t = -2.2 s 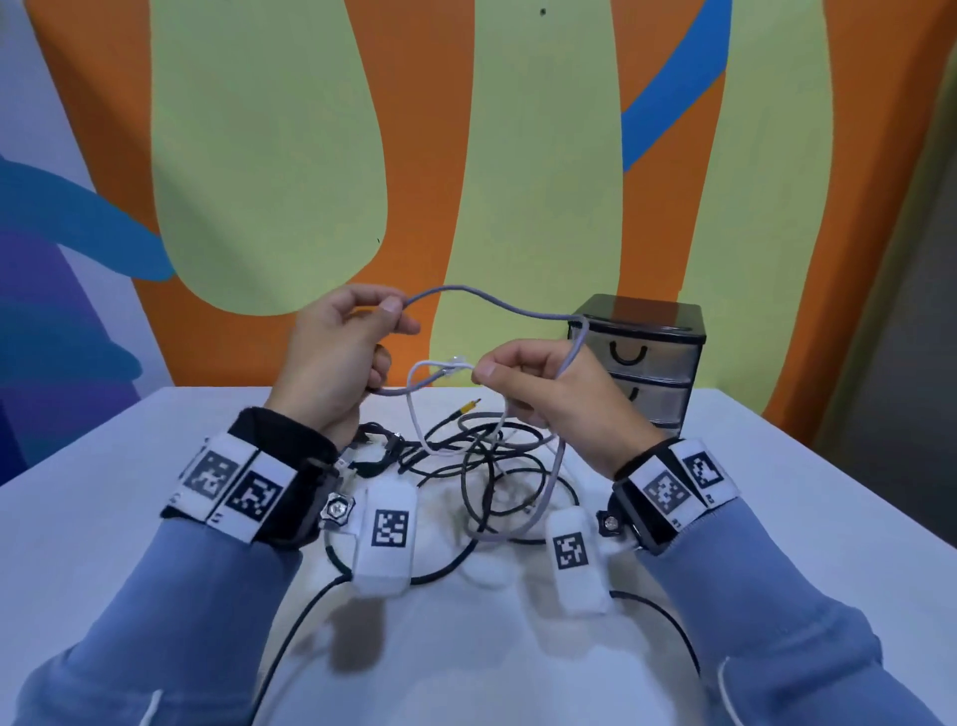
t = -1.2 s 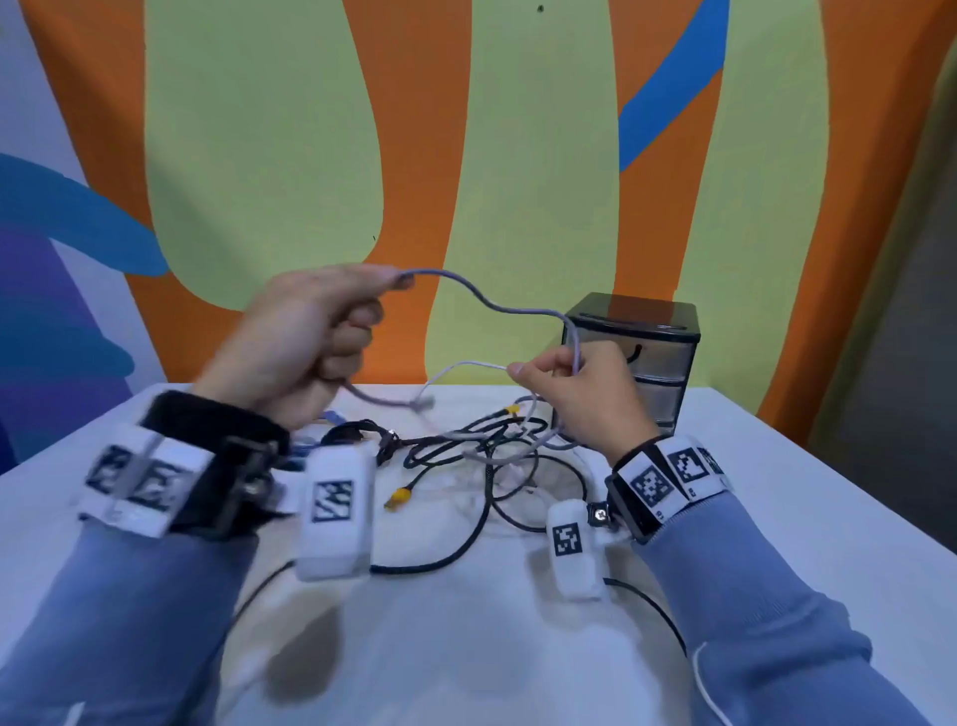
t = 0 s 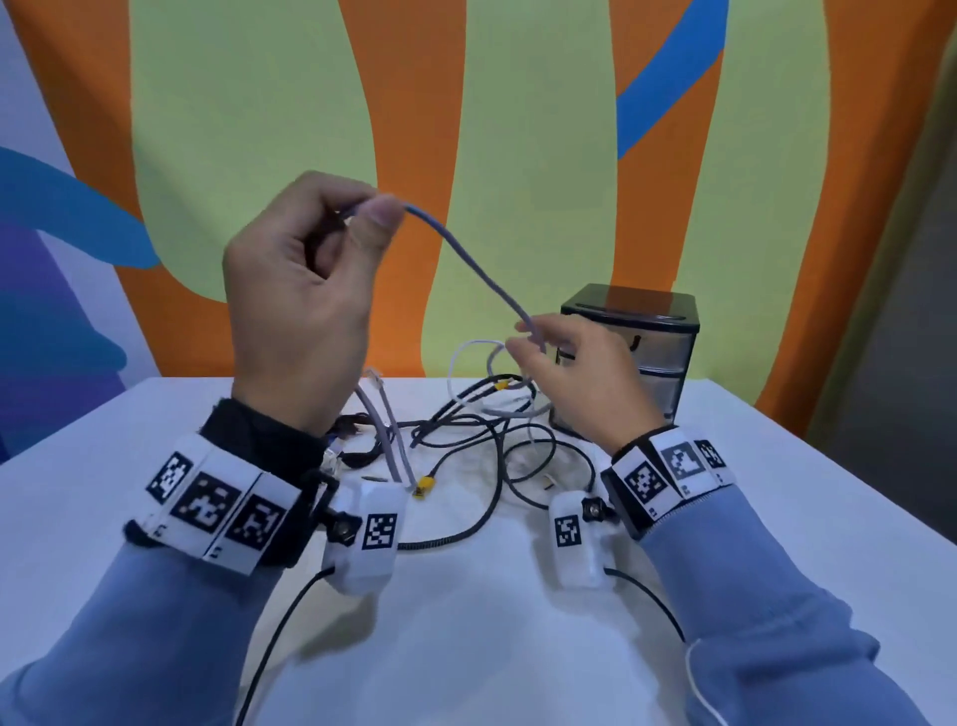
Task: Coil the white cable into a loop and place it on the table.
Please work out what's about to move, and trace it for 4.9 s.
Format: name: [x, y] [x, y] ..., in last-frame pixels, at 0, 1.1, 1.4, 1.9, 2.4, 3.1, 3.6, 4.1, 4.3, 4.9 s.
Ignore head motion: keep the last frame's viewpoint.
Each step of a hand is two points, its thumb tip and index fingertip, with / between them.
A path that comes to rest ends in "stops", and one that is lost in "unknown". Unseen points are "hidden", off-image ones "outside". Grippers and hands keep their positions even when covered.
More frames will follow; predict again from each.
gray network cable: [464, 257] [492, 316] [511, 335] [447, 251] [467, 269] [445, 351] [393, 220] [348, 258] [403, 280] [460, 274]
thin white cable: [461, 367] [482, 449] [444, 398] [442, 429] [441, 465] [441, 465] [441, 465] [467, 416] [527, 429] [466, 436]
thick black braided cable: [481, 519] [496, 536] [497, 534] [490, 550] [490, 550] [490, 550] [490, 550] [490, 550] [490, 550] [522, 570]
black cable with yellow plugs: [464, 442] [473, 481] [462, 481] [469, 495] stops
left hand: [391, 199]/[388, 217] [496, 348]/[489, 333] [448, 298]/[466, 303] [318, 203]/[347, 186] [319, 218]/[337, 230] [426, 232]/[438, 235] [247, 144]/[281, 198] [56, 201]/[116, 225] [277, 243]/[308, 225] [407, 253]/[410, 281]
right hand: [509, 336]/[511, 329] [529, 288]/[538, 291] [590, 249]/[530, 236] [487, 393]/[481, 388] [622, 289]/[588, 325] [522, 300]/[531, 343] [461, 380]/[467, 400] [517, 339]/[554, 392] [528, 319]/[560, 373] [498, 335]/[496, 361]

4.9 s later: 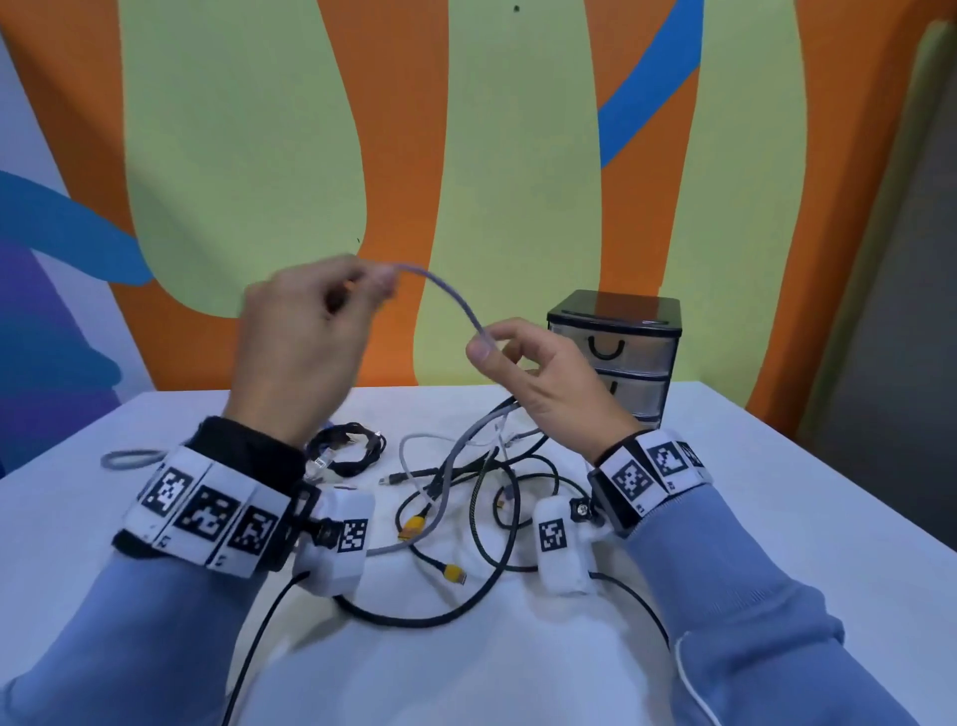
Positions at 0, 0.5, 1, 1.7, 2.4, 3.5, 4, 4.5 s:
gray network cable: [441, 284] [442, 409] [369, 327] [447, 379] [490, 298] [472, 250] [494, 302] [494, 330]
thin white cable: [449, 443] [466, 399] [470, 389] [466, 502] stops
thick black braided cable: [498, 572] [510, 583] [509, 589] [497, 602] stops
left hand: [387, 266]/[392, 293] [448, 365]/[412, 406] [357, 233]/[371, 272] [446, 286]/[425, 302] [444, 328]/[458, 363] [405, 284]/[421, 264] [484, 403]/[495, 364] [485, 355]/[511, 304]
right hand: [480, 343]/[479, 369] [503, 352]/[484, 349] [542, 371]/[521, 378] [507, 300]/[489, 335] [554, 309]/[511, 273] [548, 270]/[538, 299] [535, 272]/[486, 258] [522, 299]/[528, 247]

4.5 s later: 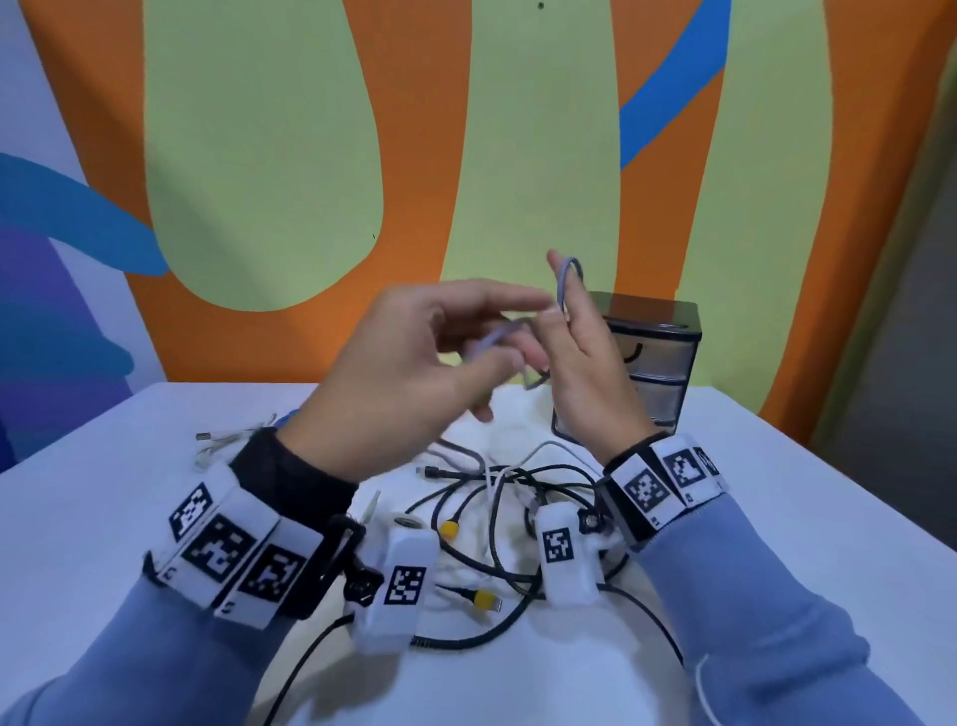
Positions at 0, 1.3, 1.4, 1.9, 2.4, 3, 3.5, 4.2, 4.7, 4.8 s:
gray network cable: [516, 329] [532, 350] [539, 342] [496, 351] [468, 371] [488, 370] [484, 359] [475, 358] [487, 353] [487, 350]
left hand: [508, 355]/[536, 303] [517, 413]/[528, 394] [516, 426]/[537, 382] [503, 330]/[473, 322] [446, 322]/[456, 297] [471, 299]/[486, 349] [485, 363]/[481, 355] [432, 283]/[453, 284] [431, 316]/[449, 292] [435, 323]/[449, 304]
right hand: [543, 299]/[550, 246] [555, 289]/[540, 275] [566, 291]/[567, 268] [493, 340]/[450, 340] [496, 312]/[532, 363] [535, 282]/[555, 339] [521, 284]/[503, 346] [523, 293]/[496, 341] [561, 278]/[528, 332] [566, 276]/[532, 334]

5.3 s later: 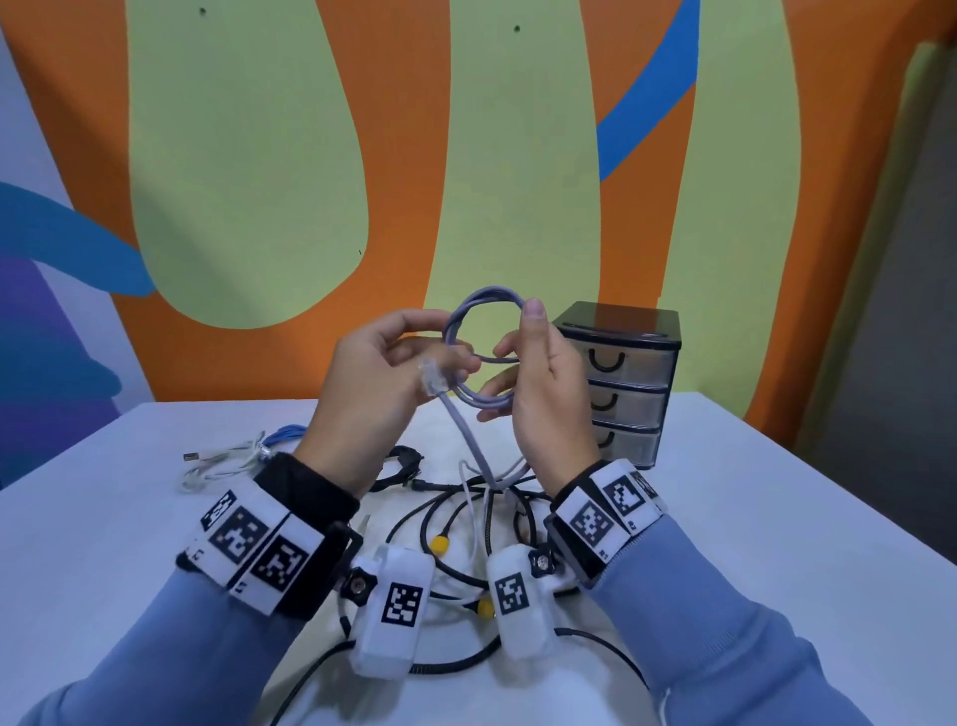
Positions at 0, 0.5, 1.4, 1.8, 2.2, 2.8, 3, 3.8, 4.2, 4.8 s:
gray network cable: [478, 356] [481, 360] [457, 351] [439, 345] [475, 334] [475, 347] [473, 348] [524, 333] [549, 325] [504, 356]
left hand: [459, 354]/[452, 327] [474, 362]/[477, 351] [430, 328]/[408, 304] [439, 354]/[436, 357] [455, 331]/[462, 352] [425, 324]/[428, 315] [425, 330]/[434, 328] [444, 301]/[507, 354] [495, 374]/[505, 372] [451, 375]/[467, 365]
right hand: [534, 305]/[498, 353] [537, 305]/[516, 366] [491, 330]/[484, 367] [477, 327]/[463, 361] [516, 320]/[496, 362] [509, 310]/[491, 354] [519, 313]/[500, 355] [573, 299]/[547, 327] [611, 298]/[582, 322] [547, 300]/[540, 335]

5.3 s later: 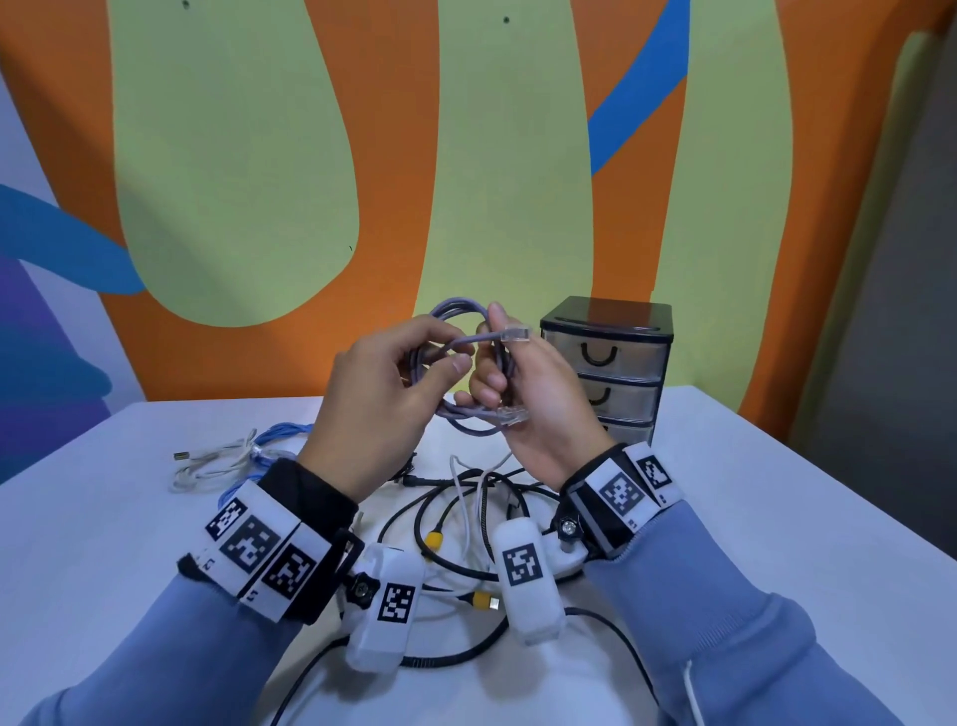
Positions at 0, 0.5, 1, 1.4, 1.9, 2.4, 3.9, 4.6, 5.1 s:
gray network cable: [467, 356] [458, 352] [488, 332] [475, 359] [462, 361] [476, 368] [480, 394] [479, 395] [469, 402]
left hand: [465, 353]/[469, 347] [412, 288]/[422, 269] [394, 326]/[396, 318] [433, 370]/[458, 345] [462, 341]/[477, 327] [445, 317]/[450, 310] [439, 364]/[465, 360] [445, 371]/[469, 385] [475, 391]/[452, 338]
right hand: [493, 310]/[483, 345] [504, 307]/[492, 343] [552, 280]/[532, 311] [513, 304]/[506, 338] [500, 311]/[500, 350] [514, 325]/[508, 358] [501, 335]/[491, 343] [492, 342]/[470, 347] [476, 352]/[460, 361]

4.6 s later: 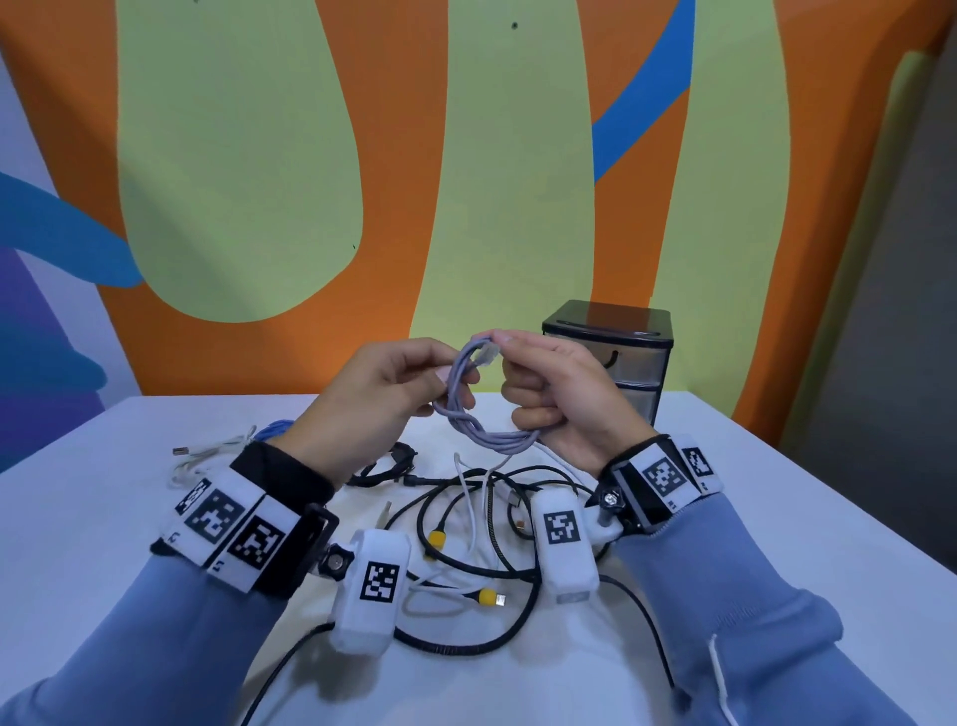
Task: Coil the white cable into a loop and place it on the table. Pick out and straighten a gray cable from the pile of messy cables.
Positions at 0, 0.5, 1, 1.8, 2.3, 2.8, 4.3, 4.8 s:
gray network cable: [484, 395] [474, 402] [470, 403] [440, 358] [394, 334] [357, 404] hidden [387, 426]
thin white cable: [470, 515] [470, 515] [470, 515] [470, 515] [470, 515] [493, 476] [483, 457] [509, 453]
thick black braided cable: [505, 638] [505, 638] [505, 638] [505, 638] [505, 638] [505, 638] [502, 504] [519, 522]
black cable with yellow plugs: [467, 567] [467, 567] [467, 567] [467, 567] [467, 567] [467, 567] [470, 539] [465, 499]
left hand: [451, 371]/[475, 385] [480, 391]/[459, 338] [459, 369]/[454, 355] [408, 333]/[385, 332] [358, 322]/[335, 321] [334, 376]/[317, 371] [450, 355]/[450, 337] [431, 310]/[419, 373]
right hand: [497, 343]/[476, 347] [481, 352]/[466, 361] [484, 339]/[464, 361] [489, 327]/[481, 341] [452, 393]/[460, 406] [492, 495]/[489, 478] [488, 363]/[474, 377] [566, 313]/[547, 344]

